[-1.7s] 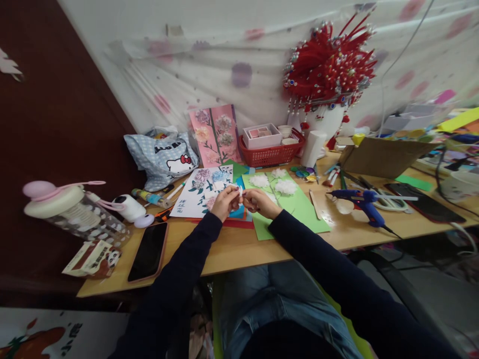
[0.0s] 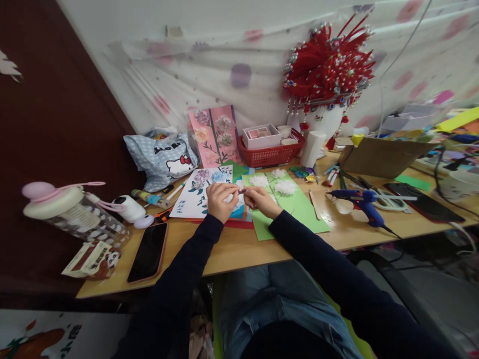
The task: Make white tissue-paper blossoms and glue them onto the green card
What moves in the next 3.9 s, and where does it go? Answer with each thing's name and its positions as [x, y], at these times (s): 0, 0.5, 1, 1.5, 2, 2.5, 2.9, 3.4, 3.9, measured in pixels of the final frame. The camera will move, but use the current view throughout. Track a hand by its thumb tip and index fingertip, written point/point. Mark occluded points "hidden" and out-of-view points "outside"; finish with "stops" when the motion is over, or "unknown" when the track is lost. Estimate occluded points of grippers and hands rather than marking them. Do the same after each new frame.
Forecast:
small white tissue-paper piece: [240, 189] [241, 192] [240, 194] [241, 193] [241, 193] [241, 191] [229, 188] [227, 189] [224, 185]
left hand: [236, 192]/[240, 191] [238, 193]/[242, 193] [235, 191]/[239, 192] [235, 191]/[239, 192] [236, 191]/[240, 191] [237, 192]/[240, 190] [230, 183]/[230, 185] [232, 185]/[233, 188] [221, 182]/[224, 186]
right hand: [243, 192]/[245, 200] [243, 192]/[245, 201] [244, 192]/[238, 197] [245, 193]/[243, 198] [243, 193]/[247, 201] [244, 194]/[242, 199] [245, 195]/[237, 199] [242, 196]/[235, 201] [244, 198]/[238, 203]

